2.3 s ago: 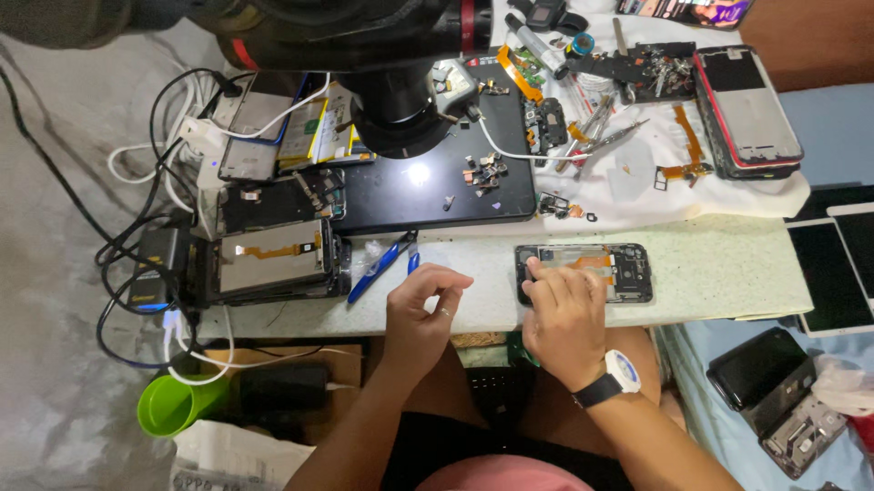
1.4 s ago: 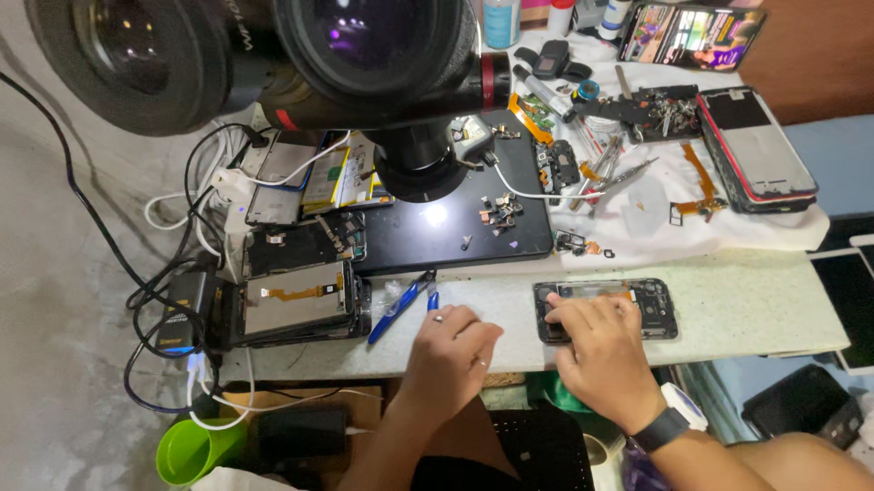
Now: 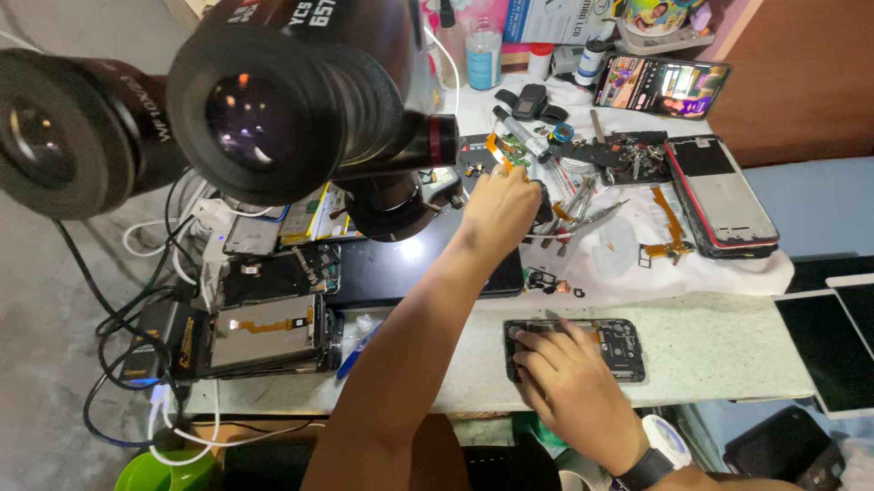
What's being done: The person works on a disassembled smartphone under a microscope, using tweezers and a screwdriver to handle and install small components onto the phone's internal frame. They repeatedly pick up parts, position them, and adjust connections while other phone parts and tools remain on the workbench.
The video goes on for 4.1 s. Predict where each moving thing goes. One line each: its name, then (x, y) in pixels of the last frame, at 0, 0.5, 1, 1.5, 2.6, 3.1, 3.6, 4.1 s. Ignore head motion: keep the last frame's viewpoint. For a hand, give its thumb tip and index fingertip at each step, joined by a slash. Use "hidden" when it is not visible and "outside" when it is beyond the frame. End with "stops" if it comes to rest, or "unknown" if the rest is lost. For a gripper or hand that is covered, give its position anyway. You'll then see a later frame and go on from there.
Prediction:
small dark phone circuit component: hidden hidden (545, 232) (545, 277) (542, 286) (540, 282) (535, 294) (483, 253)
left hand: (520, 203)/(523, 202) (518, 177)/(521, 172) (532, 238)/(538, 224) (532, 278)/(533, 259) (533, 279)/(533, 267) (530, 283)/(532, 277) (521, 306)/(518, 302) (475, 258)/(477, 247)
right hand: (525, 378)/(519, 358) (524, 373)/(522, 359) (535, 341)/(534, 336) (562, 279)/(553, 279) (556, 284)/(547, 279) (546, 294)/(543, 284) (560, 291)/(561, 280) (555, 290)/(551, 278)

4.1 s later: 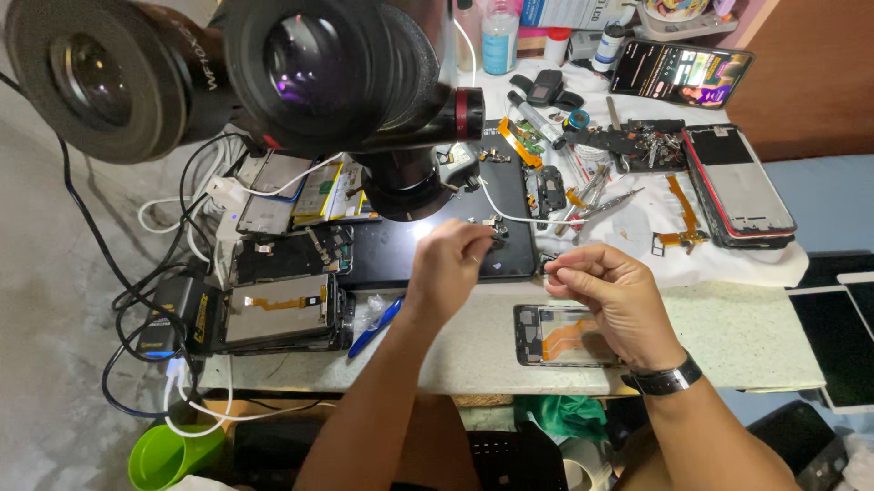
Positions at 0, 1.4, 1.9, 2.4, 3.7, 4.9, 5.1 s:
silver precision screwdriver with red cap: (609, 205) (609, 205) (609, 205) (609, 205) (548, 260) (505, 296) (507, 295)
left hand: (488, 239)/(490, 229) (517, 351)/(515, 343) (518, 353)/(517, 345) (520, 356)/(519, 347) (502, 320)/(500, 301) (493, 287)/(485, 264) (495, 288)/(483, 263)
right hand: (568, 272)/(564, 261) (485, 157)/(488, 145) (474, 203)/(483, 190) (446, 207)/(444, 197) (574, 271)/(557, 266) (546, 311)/(541, 293) (554, 308)/(542, 294)

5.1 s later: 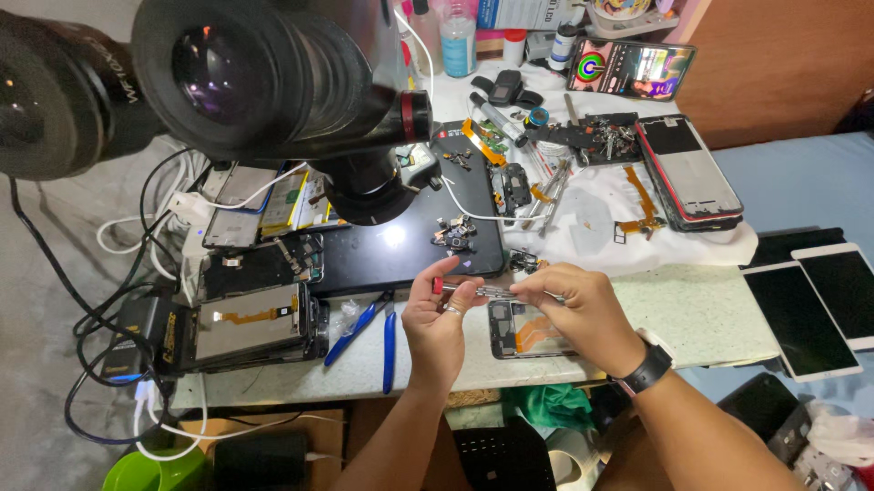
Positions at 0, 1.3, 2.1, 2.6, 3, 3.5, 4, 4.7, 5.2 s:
silver precision screwdriver with red cap: (481, 289) (456, 288) (478, 309) (481, 306) (478, 301) (472, 293) (470, 298) (467, 297) (459, 293)
left hand: (469, 283)/(457, 260) (441, 287)/(411, 264) (473, 319)/(442, 303) (476, 316)/(445, 299) (475, 312)/(446, 295) (463, 291)/(441, 272) (457, 290)/(438, 275) (453, 290)/(436, 273) (441, 288)/(424, 280)
right hand: (527, 300)/(515, 286) (545, 270)/(543, 272) (561, 285)/(555, 262) (561, 286)/(557, 260) (543, 288)/(539, 270) (527, 311)/(509, 297) (529, 327)/(508, 304) (516, 303)/(509, 298) (520, 271)/(517, 262)

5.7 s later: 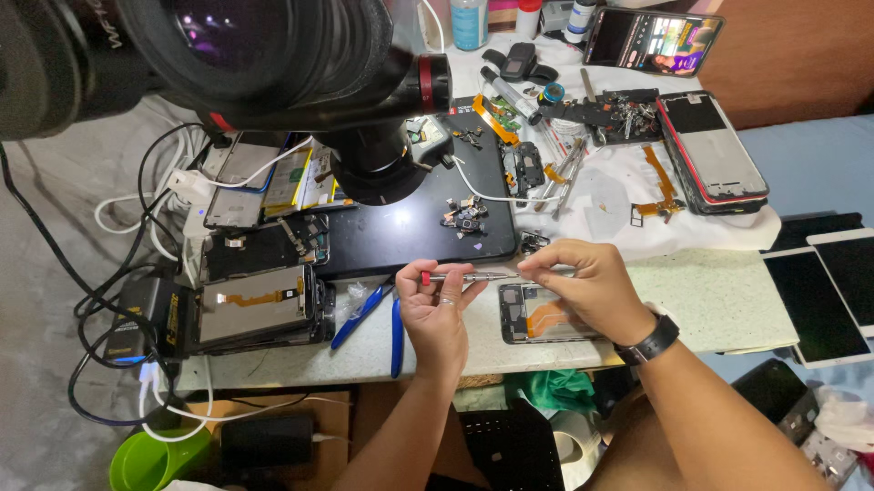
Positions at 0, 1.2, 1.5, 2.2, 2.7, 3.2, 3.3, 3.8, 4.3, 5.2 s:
silver precision screwdriver with red cap: (471, 277) (476, 276) (487, 287) (511, 305) (508, 303) (499, 299) (498, 300) (494, 289) stops
left hand: (455, 273)/(437, 264) (460, 271)/(444, 259) (484, 284)/(468, 268) (515, 307)/(504, 288) (512, 307)/(501, 286) (506, 302)/(493, 282) (505, 301)/(492, 281) (486, 289)/(468, 274) stops
right hand: (534, 275)/(525, 267) (604, 186)/(596, 181) (607, 184)/(604, 179) (631, 105)/(631, 102) (637, 109)/(632, 113) (642, 95)/(643, 94) (646, 90)/(646, 86) (553, 279)/(551, 275) (541, 293)/(534, 284) (546, 292)/(539, 289)

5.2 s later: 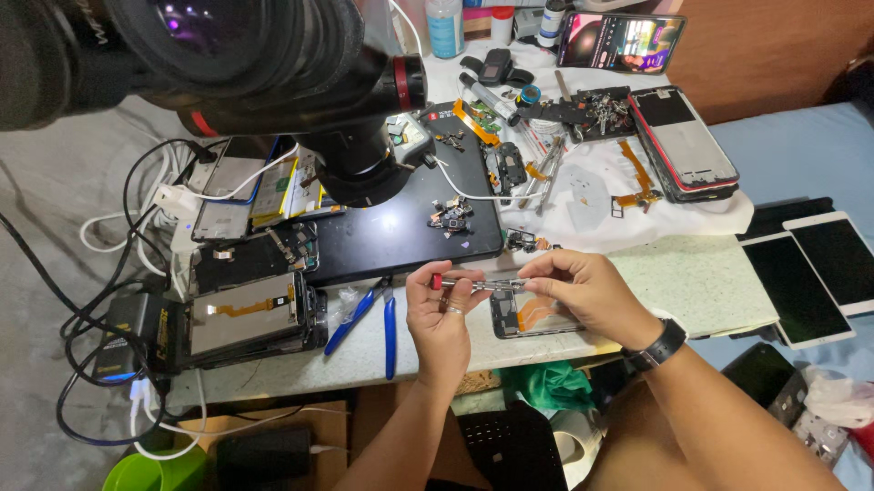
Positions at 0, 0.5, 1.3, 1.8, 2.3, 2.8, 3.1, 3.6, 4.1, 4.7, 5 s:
silver precision screwdriver with red cap: (479, 284) (475, 283) (474, 284) (472, 282) (467, 279) (468, 297) (467, 297) (485, 306) (490, 307) (510, 310) (510, 309)
left hand: (467, 281)/(450, 265) (461, 282)/(445, 267) (460, 281)/(444, 266) (458, 280)/(442, 265) (452, 277)/(437, 266) (455, 301)/(425, 289) (456, 304)/(430, 288) (478, 315)/(453, 302) (482, 317)/(456, 305) (504, 320)/(480, 317) (500, 322)/(477, 316)
right hand: (532, 284)/(525, 281) (544, 273)/(537, 273) (533, 289)/(527, 284) (526, 289)/(526, 285) (524, 287)/(528, 281) (543, 281)/(559, 277) (545, 287)/(553, 264) (555, 280)/(554, 263) (562, 271)/(555, 254) (570, 272)/(567, 259) (569, 273)/(568, 259)

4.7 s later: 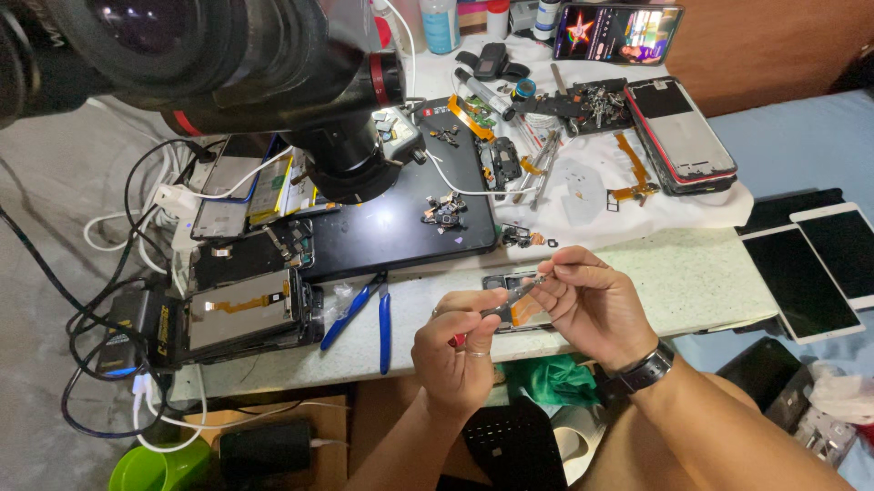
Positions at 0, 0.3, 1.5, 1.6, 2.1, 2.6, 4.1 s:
silver precision screwdriver with red cap: (501, 307) (501, 305) (475, 290) (470, 289) (489, 288) (480, 288) (484, 296)
left hand: (495, 317)/(470, 314) (492, 319)/(468, 313) (468, 303)/(445, 289) (462, 298)/(439, 279) (499, 281)/(483, 255) (490, 285)/(476, 263) (497, 294)/(498, 264)
right hand: (566, 269)/(563, 255) (566, 270)/(564, 256) (554, 264)/(542, 245) (550, 262)/(538, 248) (515, 321)/(509, 290) (508, 327)/(502, 299) (507, 327)/(501, 302)

